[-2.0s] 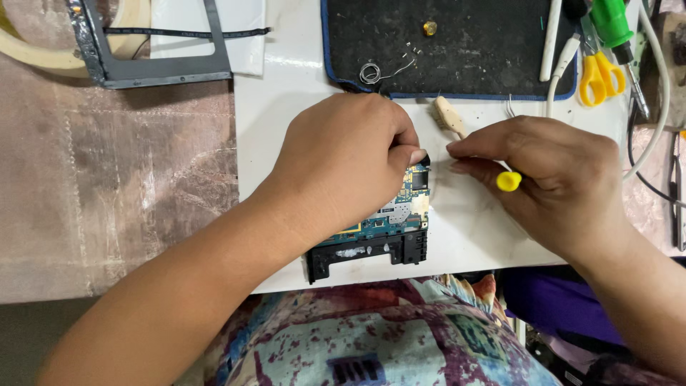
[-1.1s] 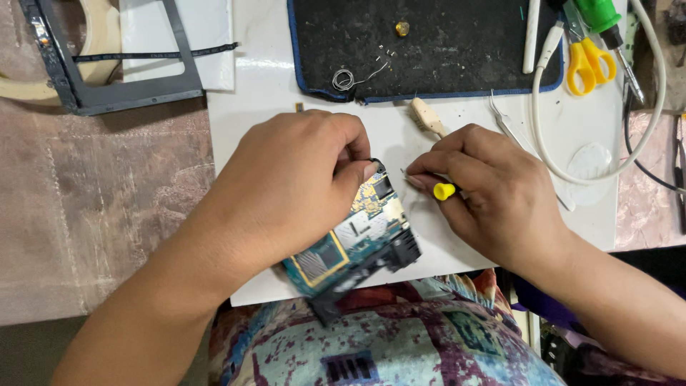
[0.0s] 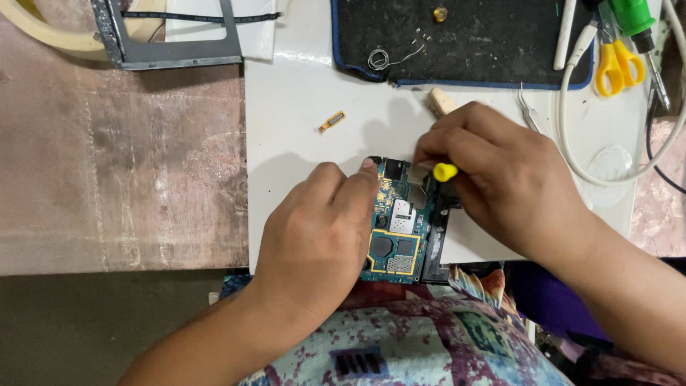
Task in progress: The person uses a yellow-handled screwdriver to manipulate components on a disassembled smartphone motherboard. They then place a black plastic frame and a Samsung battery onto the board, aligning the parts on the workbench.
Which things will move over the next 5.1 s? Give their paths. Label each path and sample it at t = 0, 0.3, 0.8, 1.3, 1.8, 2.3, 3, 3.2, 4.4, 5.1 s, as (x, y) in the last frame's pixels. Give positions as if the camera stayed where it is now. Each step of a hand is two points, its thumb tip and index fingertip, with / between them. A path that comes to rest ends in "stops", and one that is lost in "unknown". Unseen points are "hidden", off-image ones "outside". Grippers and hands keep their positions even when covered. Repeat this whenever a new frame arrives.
yellow-capped black screwdriver: (446, 173) (408, 173) (398, 185) (411, 210) (463, 182) (437, 179) (413, 181) (409, 167) (403, 199) (436, 178)
left hand: (371, 197)/(370, 177) (372, 193)/(370, 177) (358, 204)/(368, 165) (361, 199)/(376, 169) (350, 207)/(375, 169) (350, 204)/(373, 167) (363, 199)/(371, 168) (357, 204)/(372, 167) (360, 202)/(373, 165) (354, 201)/(374, 167)
right hand: (452, 174)/(429, 153) (419, 169)/(396, 149) (406, 176)/(386, 147) (410, 186)/(391, 160) (429, 177)/(429, 148) (445, 185)/(418, 162) (421, 179)/(403, 159) (419, 166)/(401, 149) (405, 180)/(391, 160) (412, 173)/(395, 157)

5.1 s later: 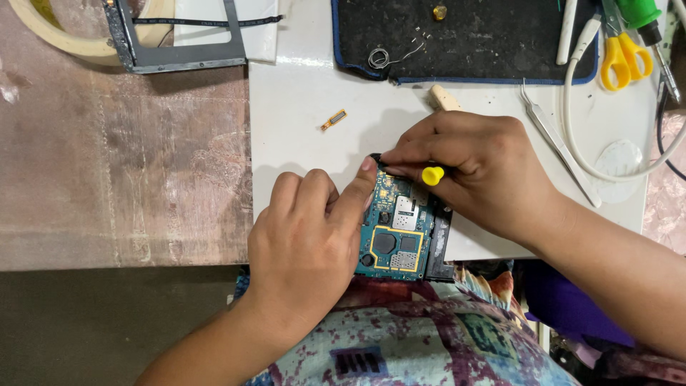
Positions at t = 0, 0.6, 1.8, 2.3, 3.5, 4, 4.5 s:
yellow-capped black screwdriver: (434, 175) (513, 131) (461, 129) (467, 137) (457, 141) (442, 152) hidden
left hand: (352, 199)/(371, 164) (363, 203)/(372, 166) (360, 205)/(374, 165) (358, 207)/(374, 164) (359, 208)/(375, 166) (361, 214)/(371, 167) (363, 219)/(370, 176)
right hand: (411, 171)/(393, 154) (516, 153)/(497, 130) (451, 127)/(451, 122) (461, 140)/(464, 124) (436, 142)/(450, 111) (407, 165)/(437, 131) (417, 194)/(417, 169)

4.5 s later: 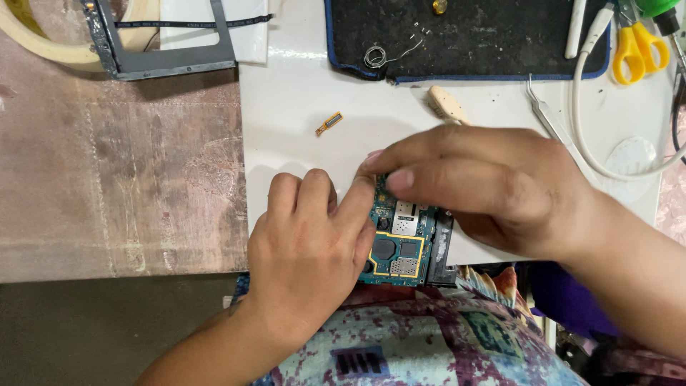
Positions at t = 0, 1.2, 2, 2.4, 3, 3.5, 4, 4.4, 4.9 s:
yellow-capped black screwdriver: hidden hidden (524, 97) (453, 145) (416, 169) (440, 184) (429, 172) (536, 79) (424, 215)
smartphone motherboard in black housing: (401, 225) (400, 222) (408, 228) (401, 228) (399, 225) (399, 231) (395, 229) (397, 229) (415, 223)
left hand: (361, 219)/(368, 175) (357, 213)/(367, 163) (356, 205)/(373, 172) (360, 200)/(370, 169) (358, 199)/(367, 165) (363, 201)/(362, 175) (363, 203)/(364, 175) (345, 204)/(347, 157) (456, 383)/(513, 365)
right hand: (417, 195)/(415, 170) (391, 187)/(420, 143) (444, 130)/(552, 41) (411, 165)/(476, 115) (393, 195)/(446, 171) (429, 213)/(436, 208) (395, 185)/(444, 188) (491, 109)/(543, 10) (470, 269)/(395, 180)

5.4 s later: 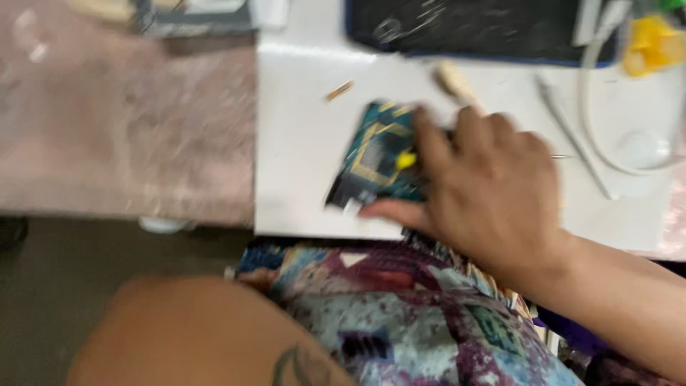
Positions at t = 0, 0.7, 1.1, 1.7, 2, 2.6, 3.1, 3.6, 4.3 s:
yellow-capped black screwdriver: (407, 161) outside (391, 46) (402, 35) (478, 156) (455, 161) (429, 169) (406, 164) (358, 160)
smartphone motherboard in black housing: (388, 161) (387, 189) (382, 184) (376, 180) (365, 186) (341, 203) (340, 208) stops
left hand: (407, 343)/(448, 314) (395, 271)/(407, 209) (363, 247)/(381, 212) (374, 267)/(368, 222) (388, 279)/(369, 181) (368, 286)/(358, 171) (375, 284)/(361, 180) (374, 281)/(349, 178) (374, 273)/(350, 181)
right hand: (375, 221)/(430, 115) (468, 59)/(487, 13) (406, 52)/(394, 34) (417, 50)/(411, 19) (468, 161)/(455, 141) (460, 163)/(432, 142) (428, 168)/(402, 147) (407, 163)/(383, 143) (366, 161)/(333, 142)

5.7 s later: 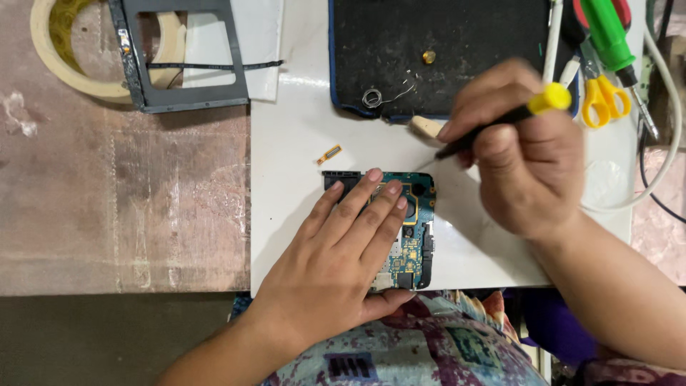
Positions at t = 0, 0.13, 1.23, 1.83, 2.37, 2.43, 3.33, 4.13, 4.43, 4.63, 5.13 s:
yellow-capped black screwdriver: (495, 127) (470, 130) (476, 136) (475, 173) (434, 195) (432, 188) (406, 160) (415, 149) (419, 145) (420, 145) (425, 144)
smartphone motherboard in black housing: (386, 229) (386, 231) (396, 237) (400, 234) (402, 233) (401, 231) (396, 236) (390, 232) (389, 229) (379, 228) (412, 224)
left hand: (408, 295)/(397, 202) (408, 297)/(398, 203) (422, 300)/(414, 206) (426, 293)/(414, 203) (424, 290)/(408, 209) (423, 289)/(408, 208) (411, 279)/(408, 204) (402, 267)/(397, 193) (397, 264)/(402, 194) (393, 261)/(394, 191) (427, 262)/(417, 185)
right hand: (481, 138)/(450, 135) (465, 142)/(449, 142) (461, 146)/(449, 143) (423, 190)/(436, 177) (412, 212)/(409, 183) (414, 205)/(411, 174) (384, 178)/(387, 132) (403, 218)/(411, 183) (384, 174)/(408, 101) (391, 200)/(394, 138) (389, 156)/(398, 106)

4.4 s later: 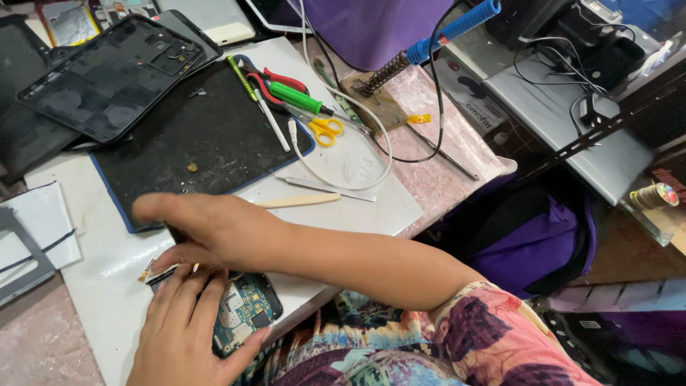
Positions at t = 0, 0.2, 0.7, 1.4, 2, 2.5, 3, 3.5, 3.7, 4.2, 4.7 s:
yellow-capped black screwdriver: (175, 233) (170, 232) (158, 230) (138, 228) (142, 220) (170, 161) (196, 104) (179, 144) (179, 146) (189, 148) (232, 209)
smartphone motherboard in black housing: (227, 305) (222, 310) (220, 289) (202, 285) (198, 286) (203, 296) (203, 287) (201, 282) (198, 283) (195, 283) (192, 278)
left hand: (257, 331)/(218, 271) (257, 331)/(215, 274) (254, 312)/(204, 259) (245, 318)/(198, 255) (243, 321)/(195, 258) (244, 319)/(194, 263) (247, 323)/(198, 258) (253, 319)/(182, 249) (252, 318)/(173, 245) (246, 315)/(166, 244) (241, 311)/(170, 244)
right hand: (159, 266)/(137, 212) (178, 281)/(129, 239) (157, 252)/(121, 219) (151, 237)/(115, 218) (154, 240)/(120, 205) (146, 260)/(96, 244) (193, 139)/(160, 120) (184, 165)/(181, 153) (181, 164)/(183, 153) (194, 161)/(191, 151) (240, 213)/(223, 206)

